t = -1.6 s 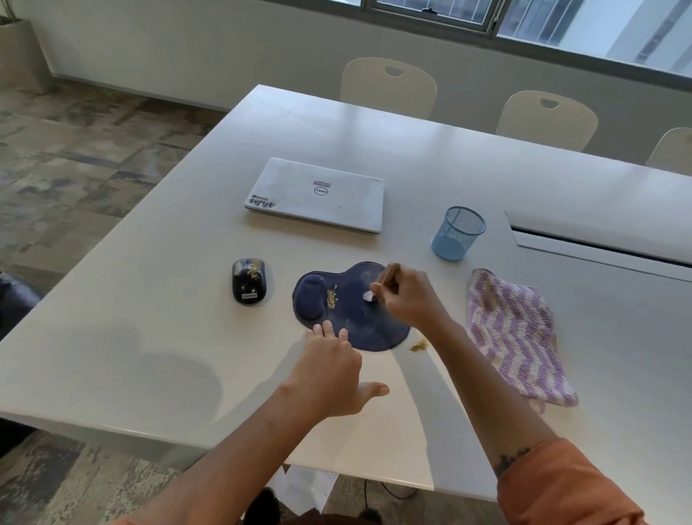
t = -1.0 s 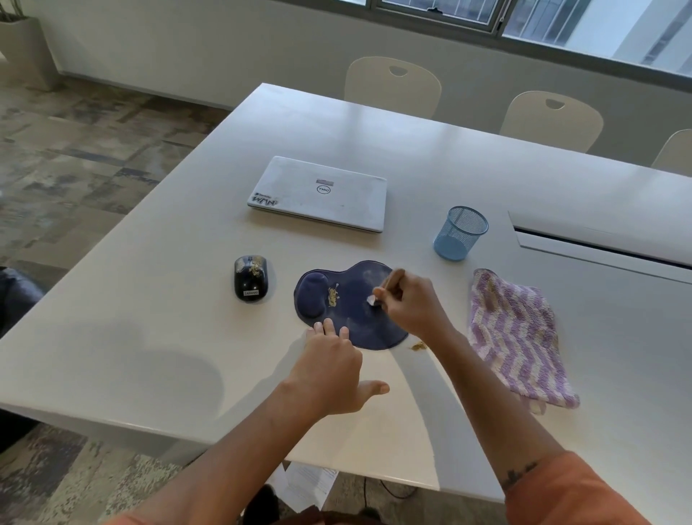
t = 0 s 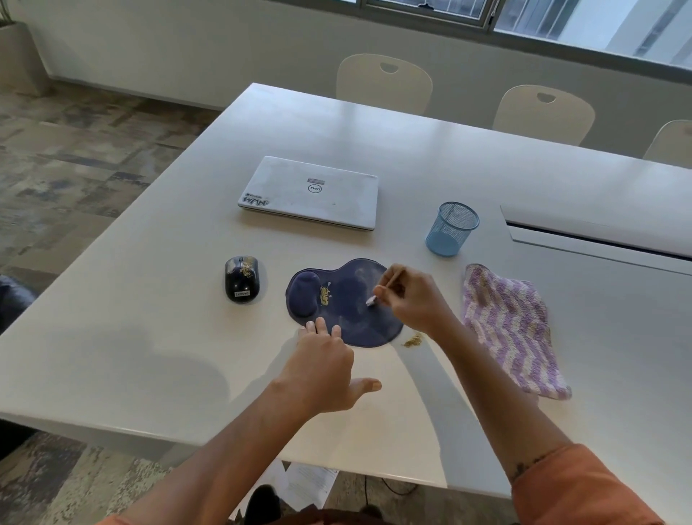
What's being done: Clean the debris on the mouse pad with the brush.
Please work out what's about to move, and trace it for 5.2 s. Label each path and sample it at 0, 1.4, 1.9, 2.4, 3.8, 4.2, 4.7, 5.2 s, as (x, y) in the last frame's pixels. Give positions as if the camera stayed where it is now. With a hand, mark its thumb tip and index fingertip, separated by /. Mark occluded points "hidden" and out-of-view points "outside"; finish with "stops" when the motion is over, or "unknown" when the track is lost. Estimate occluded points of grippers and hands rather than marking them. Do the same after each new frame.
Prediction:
small wooden-handled brush: (385, 286) (404, 278) (370, 262) (365, 252) (379, 304) (348, 292) (357, 297) (385, 294)
right hand: (381, 297)/(388, 296) (392, 278)/(404, 283) (366, 269)/(373, 271) (362, 263)/(373, 266) (372, 308)/(381, 311) (346, 300)/(349, 302) (350, 306)/(350, 306) (382, 307)/(381, 306)

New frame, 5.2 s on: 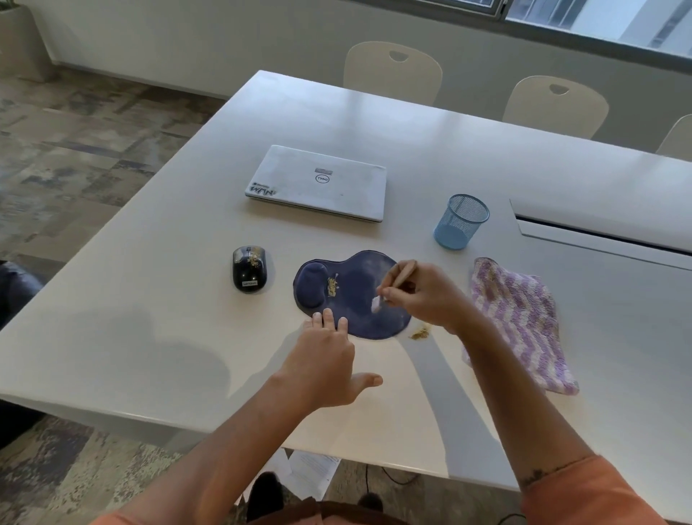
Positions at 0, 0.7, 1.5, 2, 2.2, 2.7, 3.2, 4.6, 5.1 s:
small wooden-handled brush: (394, 286) (434, 301) (403, 264) (410, 264) (419, 288) (419, 295) (416, 244) (425, 310) (424, 285)
right hand: (391, 299)/(389, 298) (425, 306)/(428, 306) (396, 272)/(404, 272) (403, 272)/(411, 273) (414, 298)/(419, 300) (413, 304)/(416, 304) (407, 252)/(412, 253) (419, 312)/(426, 316) (413, 290)/(419, 292)

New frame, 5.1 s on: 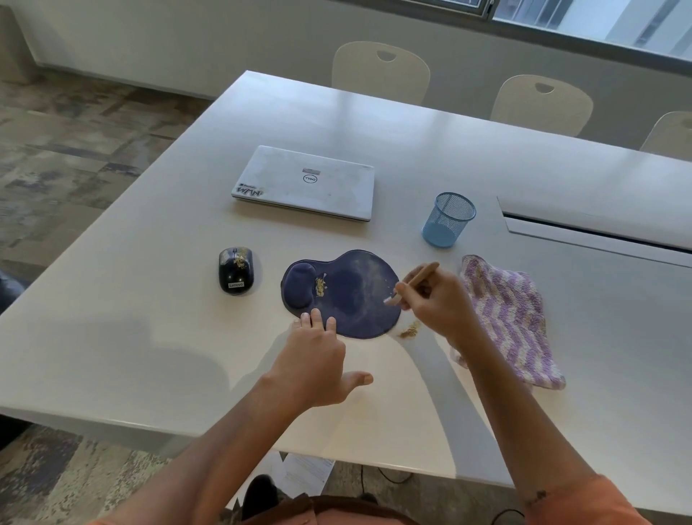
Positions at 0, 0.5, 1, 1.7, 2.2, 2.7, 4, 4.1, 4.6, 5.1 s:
small wooden-handled brush: (411, 284) (372, 240) (366, 235) (374, 245) (395, 252) (393, 247) (414, 287) (417, 296) stops
right hand: (400, 288)/(406, 290) (369, 250)/(376, 251) (365, 245)/(364, 247) (382, 257)/(378, 257) (393, 259)/(398, 260) (388, 254)/(390, 259) (408, 292)/(411, 295) (412, 303)/(414, 307) stops

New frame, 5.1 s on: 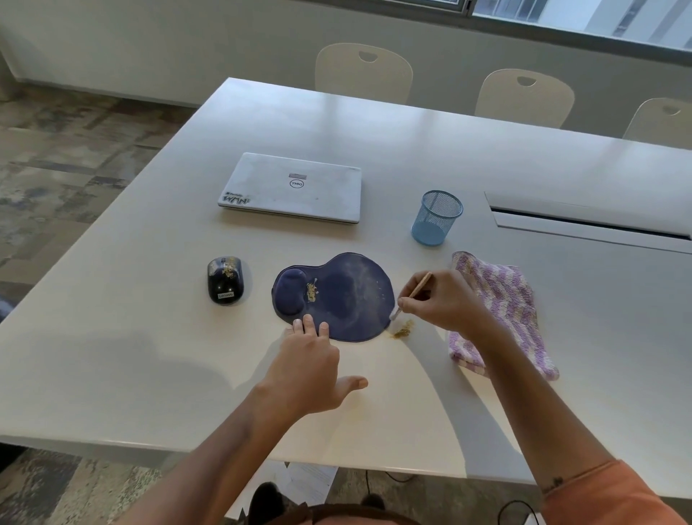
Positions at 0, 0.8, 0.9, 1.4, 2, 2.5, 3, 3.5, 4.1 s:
small wooden-handled brush: (411, 297) (365, 280) (369, 286) (374, 290) (403, 299) (413, 300) (395, 307) (386, 314) (376, 322)
right hand: (406, 303)/(406, 304) (364, 290)/(373, 293) (369, 296)/(378, 298) (377, 299)/(384, 303) (398, 306)/(400, 308) (404, 309)/(405, 310) (381, 313)/(383, 314) (379, 324)/(376, 325) (365, 331)/(367, 334)

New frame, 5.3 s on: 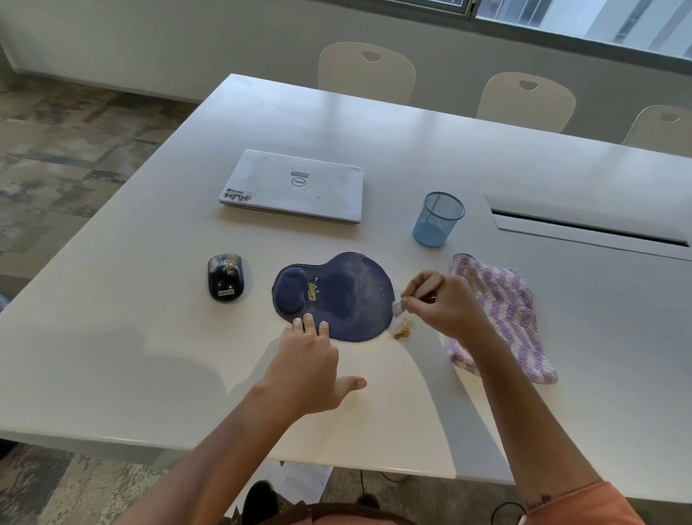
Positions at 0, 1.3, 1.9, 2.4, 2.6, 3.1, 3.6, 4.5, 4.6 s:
small wooden-handled brush: (417, 294) (405, 268) (393, 259) (370, 263) (393, 254) (385, 242) (363, 237) (400, 281) (403, 291)
right hand: (409, 305)/(409, 305) (400, 276)/(398, 274) (381, 273)/(381, 271) (368, 274)/(368, 271) (386, 263)/(387, 259) (371, 254)/(372, 252) (354, 246)/(357, 245) (387, 286)/(401, 291) (390, 294)/(405, 301)

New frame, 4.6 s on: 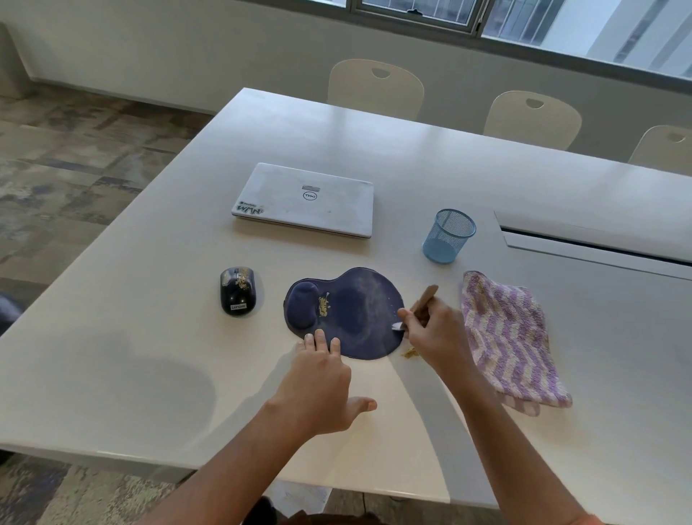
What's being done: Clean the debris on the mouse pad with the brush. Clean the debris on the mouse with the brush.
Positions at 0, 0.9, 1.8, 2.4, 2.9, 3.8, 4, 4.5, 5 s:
small wooden-handled brush: (415, 308) (427, 321) (316, 255) (255, 248) (252, 263) (267, 312) (264, 280) (264, 268) (264, 310)
left hand: (371, 399)/(337, 342) (370, 401)/(339, 346) (238, 306)/(223, 311) (233, 303)/(218, 287) (232, 304)/(222, 292) (227, 313)/(212, 293) (225, 306)/(211, 289) (230, 302)/(218, 294) (232, 303)/(219, 295)
right hand: (402, 312)/(417, 319) (411, 319)/(422, 320) (309, 255)/(311, 263) (260, 253)/(262, 260) (250, 265)/(252, 270) (269, 309)/(262, 307) (270, 277)/(266, 278) (263, 270)/(258, 270) (264, 307)/(257, 304)

